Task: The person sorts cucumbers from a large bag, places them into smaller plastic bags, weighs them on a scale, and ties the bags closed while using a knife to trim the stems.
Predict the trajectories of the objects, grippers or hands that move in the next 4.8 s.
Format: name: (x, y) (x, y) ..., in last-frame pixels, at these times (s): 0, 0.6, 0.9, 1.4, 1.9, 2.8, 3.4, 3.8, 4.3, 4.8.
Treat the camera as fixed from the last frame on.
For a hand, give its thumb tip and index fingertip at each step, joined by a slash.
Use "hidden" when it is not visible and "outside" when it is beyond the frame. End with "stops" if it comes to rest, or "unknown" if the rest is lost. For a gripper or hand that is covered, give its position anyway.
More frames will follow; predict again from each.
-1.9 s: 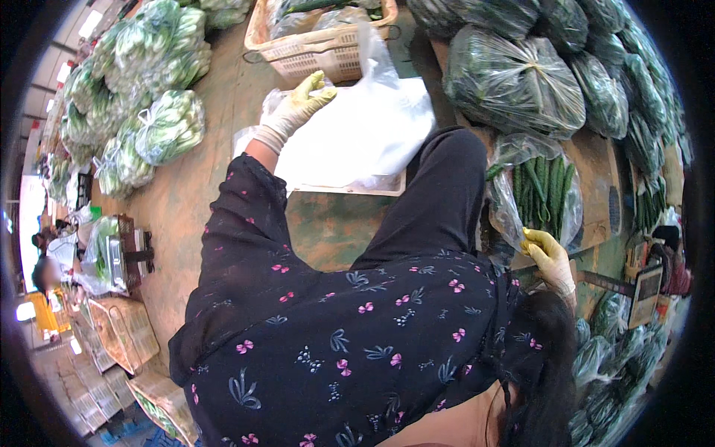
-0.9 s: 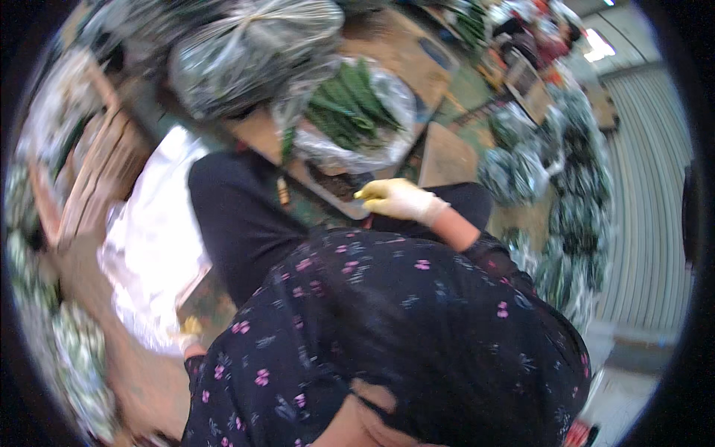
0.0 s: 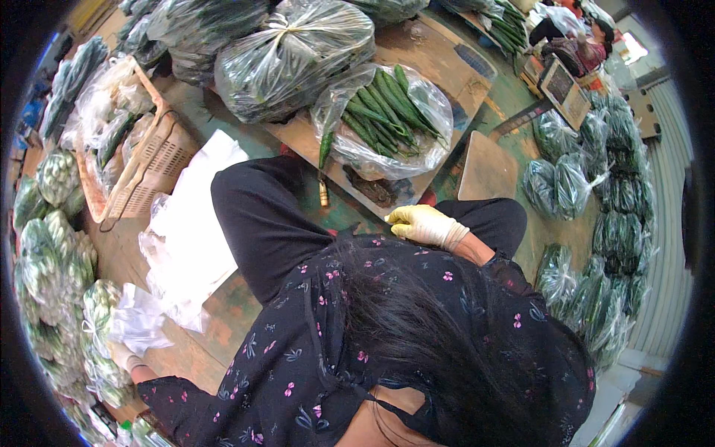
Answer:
small translucent plastic bag: (136, 317) (229, 87) (353, 133) (367, 141) (374, 176) (418, 99) (327, 146) (335, 131) (332, 129) (342, 130)
bunch of green cucumbers: hidden hidden hidden hidden hidden hidden hidden hidden (357, 137) (365, 104)
left hand: (109, 328)/(109, 330) (124, 101)/(150, 75) (249, 74)/(272, 71) (351, 197)/(347, 209) (336, 151)/(343, 157) (326, 116)/(337, 107) (224, 119)/(264, 108) (263, 123)/(303, 142) (262, 123)/(305, 138) (264, 122)/(310, 139)
right hand: (395, 230)/(392, 221) (387, 182)/(375, 171) (439, 172)/(405, 147) (442, 139)/(440, 134) (406, 174)/(407, 132) (462, 73)/(460, 51) (389, 136)/(385, 134) (331, 146)/(344, 147) (346, 119)/(345, 120) (374, 131)/(380, 106)

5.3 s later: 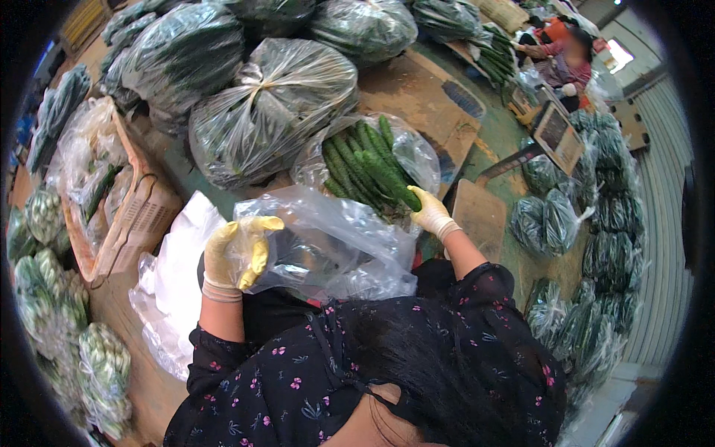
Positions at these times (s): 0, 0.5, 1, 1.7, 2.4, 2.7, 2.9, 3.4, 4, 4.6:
small translucent plastic bag: (330, 246) (350, 261) (333, 276) (373, 275) (365, 225) (361, 222) (364, 224) (354, 241) (360, 277) (415, 292)
bunch of green cucumbers: (389, 181) (517, 160) (348, 238) (386, 268) (378, 225) (374, 224) (372, 227) (366, 249) hidden hidden
bunch of green cucumbers: hidden hidden hidden (371, 157) (371, 157) (369, 157) (376, 157) (425, 167) (402, 285) (423, 270)
left hand: (228, 221)/(279, 225) (271, 198)/(319, 180) (146, 203)/(262, 183) (275, 292)/(327, 257) (282, 240)/(337, 218) (276, 236)/(334, 215) (272, 230)/(332, 208) (270, 211)/(325, 186) (293, 256)/(342, 209) (377, 311)/(406, 243)
right hand: (413, 212)/(409, 187) (471, 220)/(456, 164) (381, 243)/(377, 228) (408, 261)/(382, 245) (375, 203)/(394, 170) (373, 200)/(392, 172) (381, 191)/(388, 173) (464, 211)/(437, 203) (449, 292)/(426, 292) (398, 261)/(386, 262)

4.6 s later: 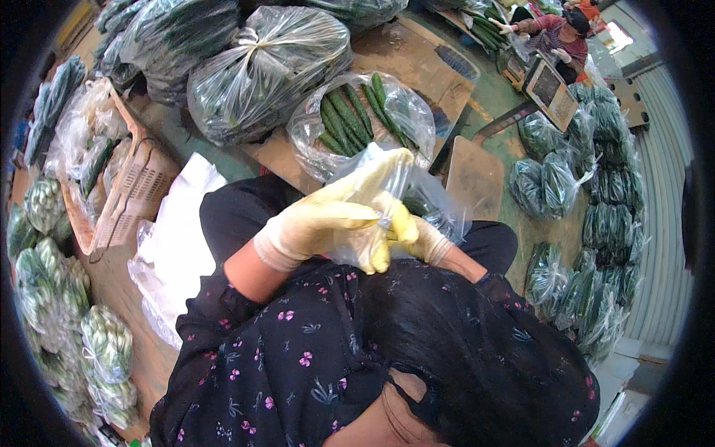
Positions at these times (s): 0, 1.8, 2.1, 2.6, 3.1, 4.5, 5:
small translucent plastic bag: (408, 203) (364, 135) (368, 148) (355, 165) (362, 151) (367, 145) (362, 166)
bunch of green cucumbers: (418, 207) (357, 88) (355, 109) (363, 158) hidden hidden hidden
pair of green cucumbers: (381, 107) (387, 103) (417, 98) (419, 107) (361, 127) (362, 120) hidden
pair of green cucumbers: hidden hidden (388, 101) (388, 101) (388, 101) (428, 114) (371, 182)
left hand: (369, 214)/(396, 163) (271, 149)/(332, 133) (268, 151)/(329, 124) (263, 137)/(326, 114) (254, 153)/(325, 129) (266, 143)/(332, 120) (265, 168)/(351, 142)
right hand: (393, 206)/(381, 210) (395, 128)/(396, 120) (438, 120)/(423, 121) (383, 178)/(368, 146) (386, 151)/(376, 152) (455, 155)/(436, 136) (401, 214)/(378, 185)

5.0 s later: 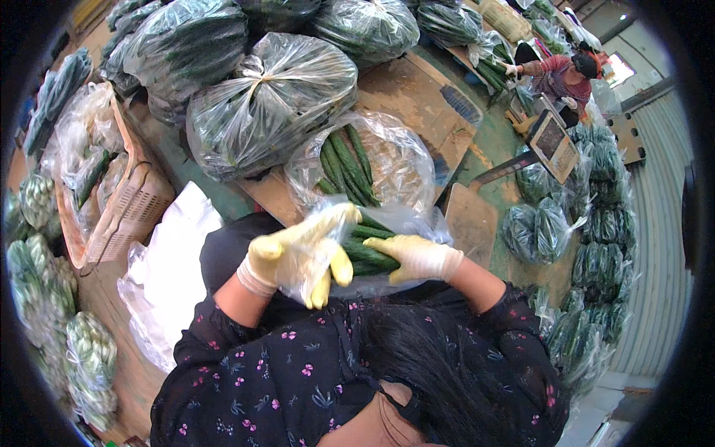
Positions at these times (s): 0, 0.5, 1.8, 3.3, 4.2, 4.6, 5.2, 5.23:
small translucent plastic bag: (363, 246) (345, 219) (364, 233) (375, 275) (342, 209) (347, 202) (352, 212) (353, 213)
bunch of green cucumbers: (347, 168) (338, 167) (435, 179) (371, 275) hidden hidden hidden hidden
bunch of green cucumbers: hidden hidden (338, 173) (338, 173) (334, 170) (345, 160) (350, 165) (352, 166)
left hand: (266, 247)/(353, 212) (269, 256)/(353, 224) (262, 210)/(329, 180) (245, 303)/(318, 253) (225, 234)/(315, 224) (216, 227)/(311, 220) (231, 224)/(316, 212) (230, 223)/(315, 210)
right hand: (394, 275)/(374, 244) (345, 194)/(361, 164) (468, 238)/(449, 212) (454, 289)/(459, 270) (348, 204)/(346, 161) (363, 181)/(371, 152) (377, 190)/(376, 172) (381, 190)/(379, 173)

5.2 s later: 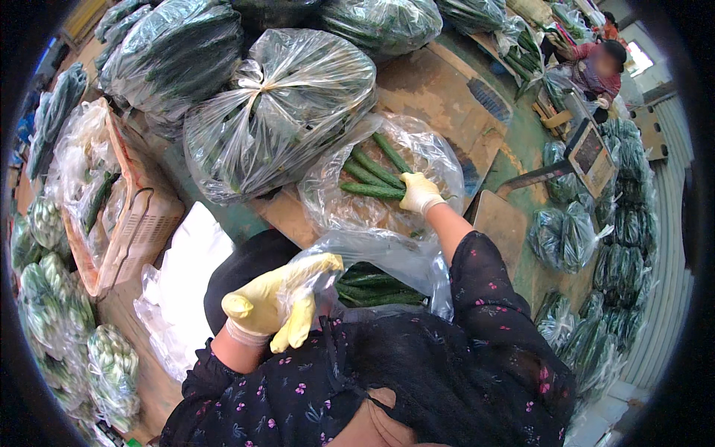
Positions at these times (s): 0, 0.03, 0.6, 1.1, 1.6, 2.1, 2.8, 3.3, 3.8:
small translucent plastic bag: (378, 277) (378, 279) (395, 316) (395, 320) (358, 286) (352, 281) (371, 297) (367, 299) (367, 303)
bunch of green cucumbers: (374, 177) (377, 178) (544, 192) (389, 342) hidden hidden hidden hidden hidden
left hand: (236, 305)/(335, 267) (236, 305)/(335, 265) (245, 311)/(337, 239) (247, 358)/(346, 314) (244, 354)/(355, 325) (253, 347)/(356, 309) (253, 332)/(357, 292) (263, 324)/(357, 286) (233, 335)/(357, 290)
right hand: (405, 203)/(403, 182) (409, 203)/(406, 183) (478, 257)/(469, 208) (405, 312)/(387, 290) (338, 221)/(341, 213) (340, 215)/(342, 202) (353, 228)/(348, 199) (354, 224)/(354, 197) (370, 214)/(370, 191)

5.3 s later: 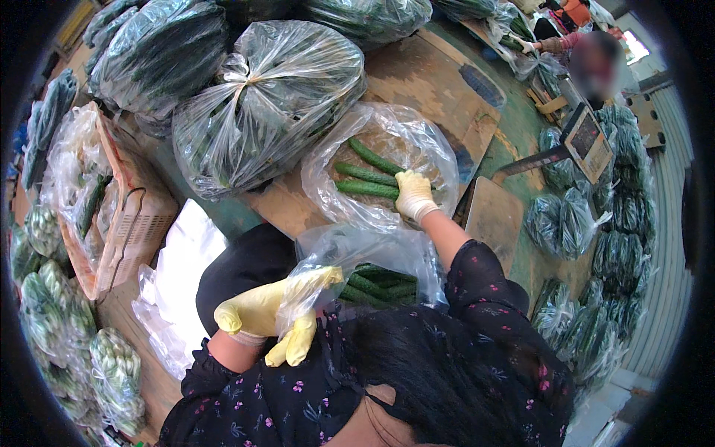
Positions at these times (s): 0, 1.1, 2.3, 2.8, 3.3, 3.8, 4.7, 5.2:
small translucent plastic bag: (371, 274) (375, 325) (576, 287) (535, 250) (534, 256) (541, 258) stops
large clear plastic bag: (380, 165) (380, 165) (380, 165) (380, 165) (380, 165) (379, 170) (366, 174) (409, 133)
bunch of three green cucumbers: (369, 173) (512, 217) (563, 266) (530, 244) (522, 250) hidden hidden hidden
left hand: (219, 324)/(336, 275) (238, 293)/(325, 219) (633, 211)/(620, 245) (519, 198)/(515, 203) (432, 185)/(424, 171) (321, 185)/(277, 177) (373, 199)/(365, 178) (405, 154)/(407, 128)
right hand: (402, 193)/(400, 182) (410, 284)/(419, 227) (612, 250)/(611, 248) (557, 255)/(565, 249) (550, 257)/(548, 250) (443, 181)/(466, 160) (375, 241)/(367, 227) (473, 240)/(471, 206)

